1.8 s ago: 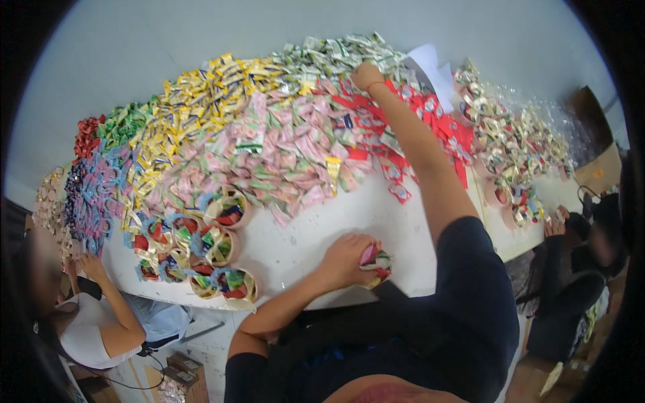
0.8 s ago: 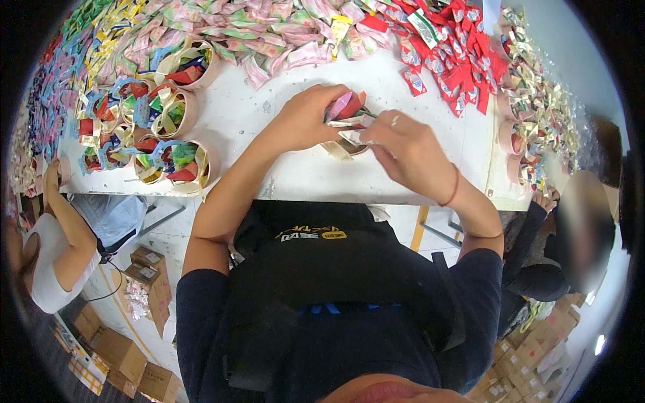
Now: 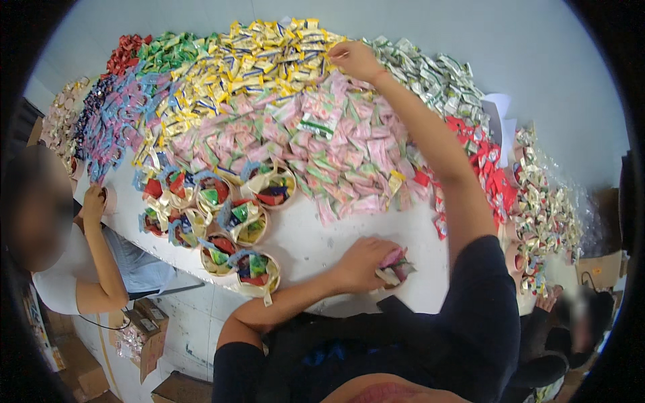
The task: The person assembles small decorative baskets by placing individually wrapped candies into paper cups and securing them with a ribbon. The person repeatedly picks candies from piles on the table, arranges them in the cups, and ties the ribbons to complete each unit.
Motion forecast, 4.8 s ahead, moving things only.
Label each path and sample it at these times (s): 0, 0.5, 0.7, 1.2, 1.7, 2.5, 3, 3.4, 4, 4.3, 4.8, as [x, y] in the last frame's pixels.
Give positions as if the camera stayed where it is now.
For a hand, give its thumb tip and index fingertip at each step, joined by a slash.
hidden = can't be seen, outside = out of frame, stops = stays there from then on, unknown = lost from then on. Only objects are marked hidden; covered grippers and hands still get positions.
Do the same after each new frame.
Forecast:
pink ribboned candy cup: [393, 269] [386, 263] [393, 272] [394, 269] [468, 296] [511, 300] stops
pink ribboned candy cup: [258, 272] [258, 272] [258, 272] [258, 272] [258, 272] [308, 257] [387, 284] [391, 295] [385, 294] [384, 287] [381, 282]
yellow and blue candy packet: [331, 56] [350, 141] [401, 286] [382, 266] hidden hidden hidden hidden hidden hidden hidden
red candy packet: [440, 227] [440, 227] [440, 227] [440, 227] [440, 227] [440, 227] [440, 227] [440, 227] [440, 227] [428, 237] [409, 253]
left hand: [383, 283]/[401, 250] [391, 277]/[395, 250] [381, 281]/[394, 243] [368, 268]/[380, 229] [321, 298]/[315, 278] [306, 261]/[279, 246] [390, 291]/[379, 246] [373, 295]/[381, 275] [363, 290]/[364, 260] [363, 280]/[368, 256] [377, 286]/[389, 241]
right hand: [329, 61]/[328, 56] [374, 133]/[367, 125] [416, 291]/[412, 280] [391, 273]/[401, 259] [445, 302]/[470, 286] [340, 275]/[343, 234] [363, 306]/[389, 278] [379, 306]/[393, 254] [434, 232]/[442, 218] [427, 241]/[430, 235] [377, 286]/[377, 281]

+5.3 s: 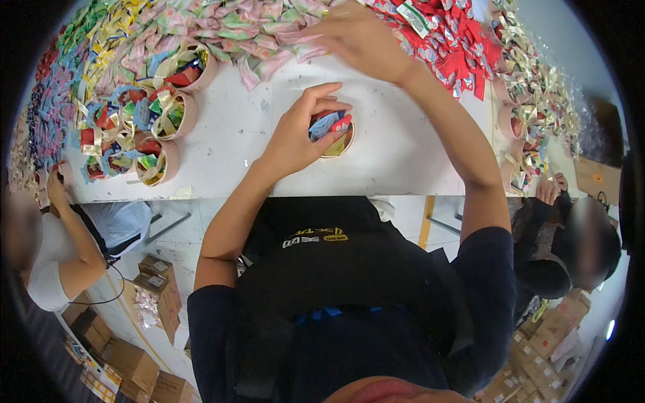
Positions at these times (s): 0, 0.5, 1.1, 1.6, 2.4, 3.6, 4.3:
pink candy packet: [310, 49] [351, 133] hidden hidden hidden hidden hidden
green and white candy packet: hidden hidden hidden outside [344, 141] hidden hidden
left hand: [341, 134]/[336, 87] [345, 146]/[346, 95] [346, 144]/[348, 100] [352, 139]/[345, 105] [346, 154]/[352, 107] [330, 145]/[339, 93] [333, 134]/[339, 97]
right hand: [322, 39]/[307, 32] [351, 142]/[351, 129] outside outside [360, 151]/[353, 141] [375, 144]/[368, 135] [374, 138]/[380, 144]

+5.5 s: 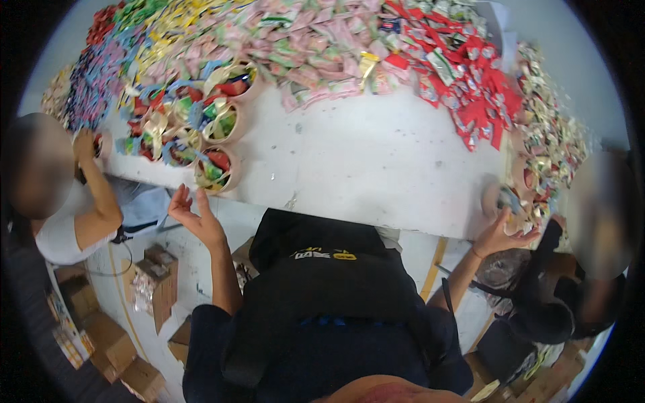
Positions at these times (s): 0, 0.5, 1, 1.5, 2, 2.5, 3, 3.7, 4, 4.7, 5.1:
pink ribboned candy cup: [507, 207] [519, 204] stops
pink ribboned candy cup: [217, 168] [295, 163] [325, 142] [325, 147] [317, 158] [317, 177] [319, 175] [319, 180] stops
red candy packet: hidden hidden [469, 115] [345, 126] [334, 165] [336, 172] [334, 175] hidden hidden hidden hidden
pink candy packet: hidden hidden hidden hidden [316, 94] [333, 89] [339, 158] [324, 161] hidden hidden hidden
left hand: [199, 191]/[180, 189] [277, 154]/[280, 136] [344, 168]/[318, 119] [332, 179]/[333, 147] [317, 173]/[321, 156] [323, 204]/[324, 176] [324, 206]/[325, 183] [323, 206]/[316, 165] [321, 207]/[323, 171] [317, 213]/[324, 175] [327, 212]/[322, 171]
right hand: [508, 205]/[539, 231] [504, 191]/[535, 204] [471, 113]/[465, 99] [341, 134]/[338, 126] [342, 165]/[337, 161] [338, 89]/[345, 81] [347, 167]/[336, 155] [343, 184]/[337, 174] [335, 190]/[331, 181] outside [348, 177]/[347, 173]

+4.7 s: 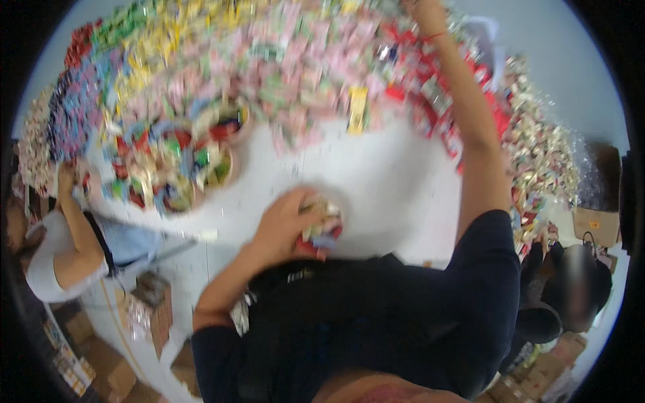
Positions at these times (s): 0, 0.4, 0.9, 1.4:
green and white candy packet: hidden [338, 221] [321, 220] [327, 221]
left hand: [320, 254]/[327, 219] [329, 253]/[325, 215] [329, 250]/[317, 208] [326, 250]/[328, 211]
right hand: [409, 4]/[414, 4] [352, 224]/[351, 221] [337, 224]/[334, 218] [354, 236]/[338, 224]

